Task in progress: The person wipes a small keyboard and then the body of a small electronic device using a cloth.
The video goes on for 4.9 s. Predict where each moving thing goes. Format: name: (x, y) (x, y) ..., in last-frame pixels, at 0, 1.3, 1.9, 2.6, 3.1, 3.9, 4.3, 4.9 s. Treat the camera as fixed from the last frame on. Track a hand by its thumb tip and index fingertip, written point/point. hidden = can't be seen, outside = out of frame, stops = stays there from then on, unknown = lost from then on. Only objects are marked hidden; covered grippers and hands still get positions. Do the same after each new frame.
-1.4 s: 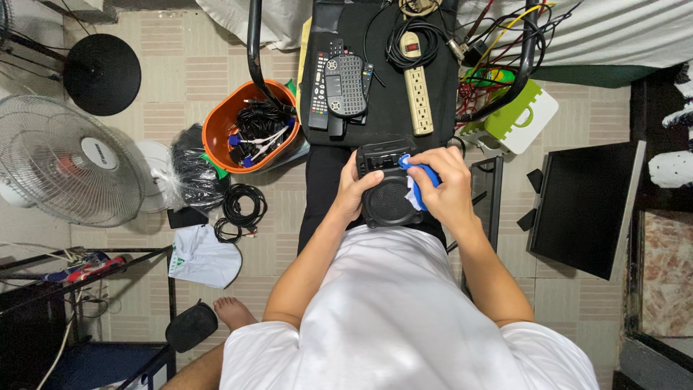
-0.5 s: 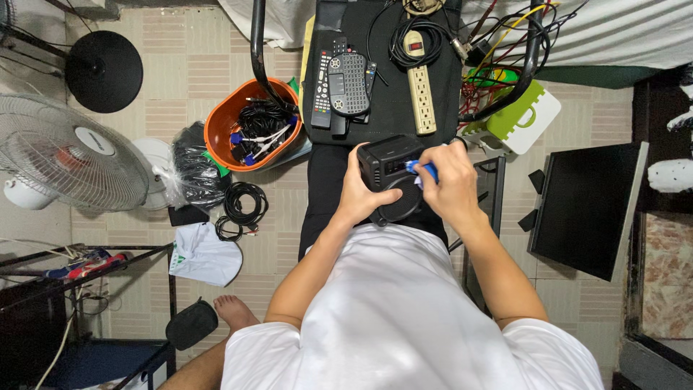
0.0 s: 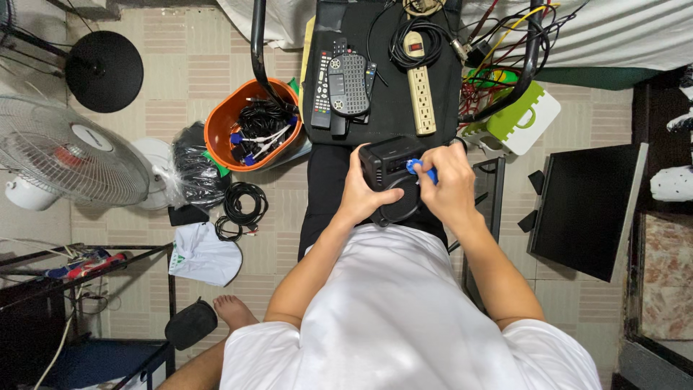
black portable speaker: (391, 177) (387, 173) (385, 176) (383, 172) (380, 175) (370, 163) (370, 157) (374, 157)
blue and white cloth: (423, 171) (431, 191) (423, 184) (405, 170) (414, 182) (412, 188) (390, 200) (401, 197)
left hand: (401, 193)/(376, 146) (397, 190)/(367, 138) (377, 161)/(366, 144) (384, 161)/(365, 150) (370, 156)/(361, 145) (334, 142)/(362, 142) (332, 143)/(343, 139) (342, 144)/(342, 149)
right hand: (418, 165)/(428, 168) (418, 169)/(430, 167) (408, 170)/(419, 164) (397, 185)/(387, 180) (404, 171)/(407, 165) (406, 188)/(405, 182) (382, 199)/(382, 190) (391, 187)/(393, 177)

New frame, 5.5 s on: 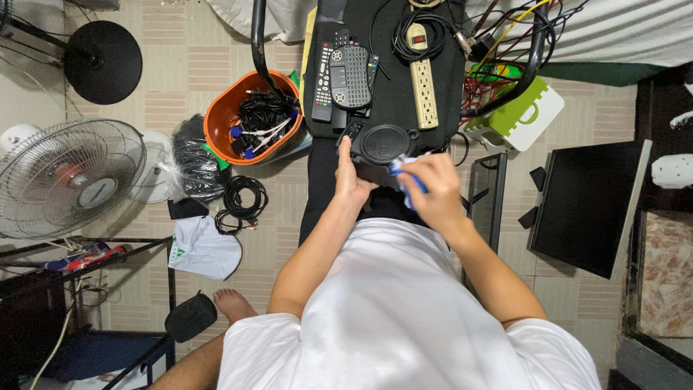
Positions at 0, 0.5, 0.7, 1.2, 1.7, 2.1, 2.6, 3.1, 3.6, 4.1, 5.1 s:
black portable speaker: (378, 149) (382, 145) (389, 150) (379, 160) (384, 181) (379, 176) (378, 186) (382, 191) (380, 190) (379, 184) (387, 173)
blue and white cloth: (408, 180) (428, 187) (411, 185) (435, 184) (409, 199) (402, 200) (408, 186) (430, 196) (426, 193) (418, 188) (442, 183)
left hand: (345, 137)/(362, 144) (338, 133)/(371, 136) (347, 138)/(381, 140) (342, 140)/(373, 140) (355, 152)/(383, 133) (345, 145)/(375, 128) (348, 160)/(383, 131) (354, 170)/(388, 131) (356, 169)/(384, 130) (358, 158)/(379, 127) (381, 169)/(373, 124)
right hand: (402, 177)/(405, 169) (424, 177)/(431, 169) (402, 182)/(409, 175) (429, 176)/(436, 169) (401, 191)/(402, 183) (394, 208)/(395, 200) (396, 183)/(399, 177) (421, 174)/(427, 167) (418, 165)/(426, 163) (411, 172)/(415, 167) (444, 157)/(443, 155)

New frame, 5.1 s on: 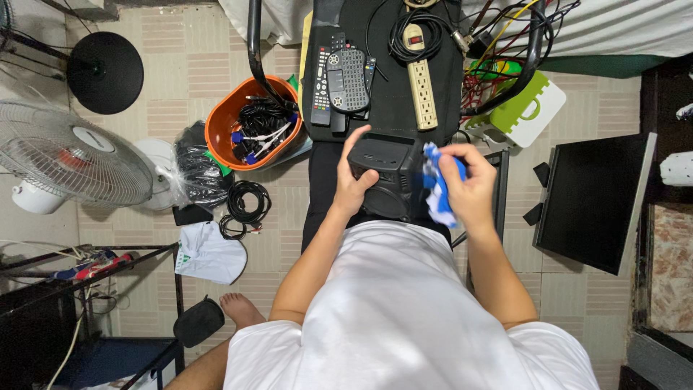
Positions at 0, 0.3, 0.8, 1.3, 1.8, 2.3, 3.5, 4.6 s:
black portable speaker: (384, 175) (381, 168) (377, 163) (381, 165) (384, 165) (384, 174) (376, 177) (371, 173)
blue and white cloth: (440, 184) (422, 205) (444, 200) (431, 193) (441, 185) (426, 185) (388, 206) (387, 200)
left hand: (377, 172)/(369, 127) (382, 177)/(357, 127) (390, 185)/(345, 130) (389, 175)/(350, 128) (388, 177)/(352, 130) (351, 150)/(370, 134) (344, 160)/(374, 161) (330, 153)/(359, 152)
right hand: (441, 158)/(440, 156) (405, 190)/(413, 185) (435, 174)/(443, 170) (421, 170)/(428, 167) (438, 159)/(442, 158) (426, 157)/(429, 152) (390, 207)/(390, 198) (381, 216)/(380, 211)

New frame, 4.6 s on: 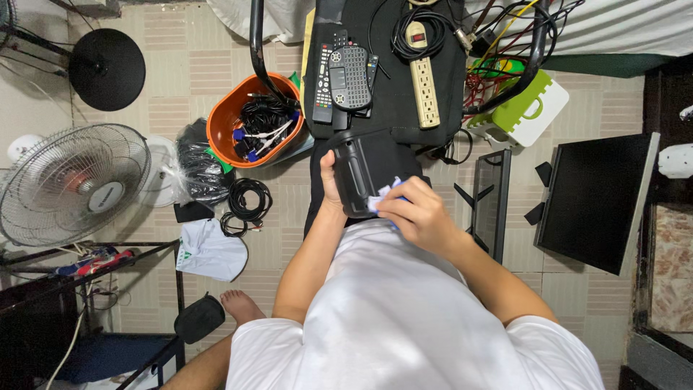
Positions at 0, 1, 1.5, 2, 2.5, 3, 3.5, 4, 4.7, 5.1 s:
black portable speaker: (371, 171) (369, 159) (373, 169) (379, 170) (376, 178) (380, 189) (386, 185) (388, 175) (386, 191) (395, 199)
blue and white cloth: (388, 198) (395, 174) (414, 200) (418, 199) (414, 213) (425, 193) (434, 194) (409, 195) (412, 176) (447, 193)
left hand: (330, 150)/(359, 150) (330, 146)/(366, 138) (329, 151)/(366, 140) (361, 164)/(370, 145) (352, 172)/(369, 162) (358, 189)/(367, 155) (372, 209)/(370, 149) (389, 205)/(380, 149) (388, 215)/(386, 161) (385, 223)/(385, 164)
right hand: (381, 214)/(380, 209) (389, 188)/(392, 185) (408, 168)/(407, 162) (412, 177)/(414, 169) (400, 199)/(404, 192) (410, 169)/(413, 158) (429, 160)/(424, 153) (394, 182)/(401, 179) (407, 186)/(402, 168) (431, 175)/(432, 162)

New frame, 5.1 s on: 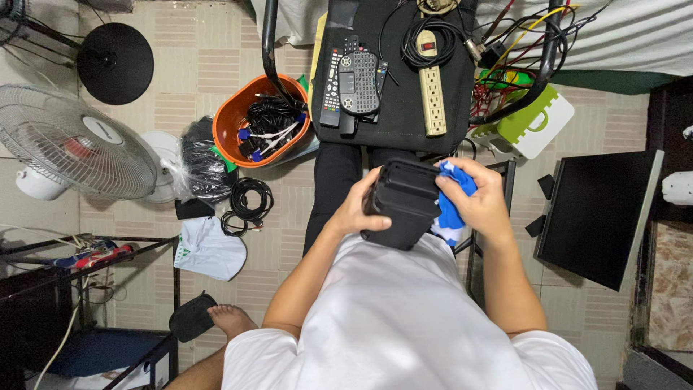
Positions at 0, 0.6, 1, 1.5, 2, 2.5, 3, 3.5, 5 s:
black portable speaker: (401, 203) (394, 211) (391, 206) (391, 193) (398, 188) (399, 190) (395, 189) (397, 187) (401, 185)
blue and white cloth: (453, 199) (440, 199) (454, 219) (427, 198) (439, 196) (443, 216) (453, 205) (437, 194) (435, 203)
left hand: (389, 227)/(391, 168) (373, 211)/(395, 175) (369, 203)/(395, 169) (369, 180)/(395, 160) (384, 177)/(393, 152) (400, 182)/(388, 148) (380, 168)/(391, 162) (380, 170)/(390, 155) (396, 174)/(389, 148)
right hand: (438, 180)/(440, 167) (447, 164)/(431, 162) (432, 205)/(427, 196) (430, 160)/(423, 161) (436, 183)/(437, 177) (437, 185)/(434, 178) (443, 189)/(444, 180) (436, 182)/(438, 177) (434, 188)/(436, 184)

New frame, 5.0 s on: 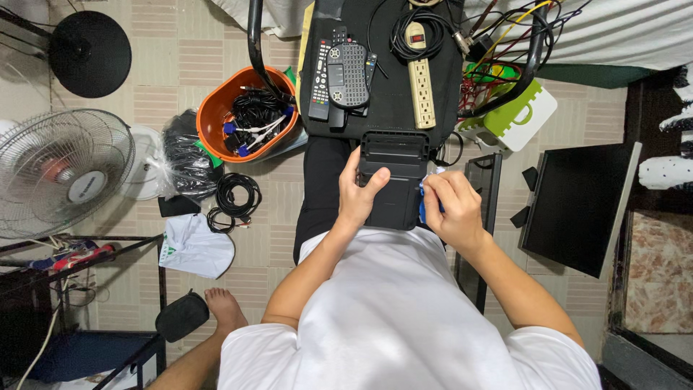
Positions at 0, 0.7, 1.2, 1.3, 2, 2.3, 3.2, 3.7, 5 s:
black portable speaker: (392, 182) (385, 177) (390, 182) (387, 179) (379, 170) (378, 169) (376, 168) (368, 162) (388, 179)
blue and white cloth: (427, 199) (449, 204) (439, 201) (435, 198) (444, 209) (430, 215) (419, 224) (442, 208) (431, 202)
left hand: (387, 170)/(379, 145) (365, 169)/(371, 142) (374, 172)/(379, 149) (372, 170)/(378, 149) (338, 144)/(376, 149) (337, 144)/(373, 147) (349, 152)/(356, 142) (336, 151)/(345, 131) (370, 169)/(378, 147)
right hand: (426, 184)/(427, 180) (461, 170)/(456, 171) (427, 171)/(436, 165) (426, 169)/(436, 165) (439, 178)/(440, 176) (413, 200)/(416, 190) (414, 200)/(413, 197) (440, 186)/(438, 182) (419, 171)/(422, 160)

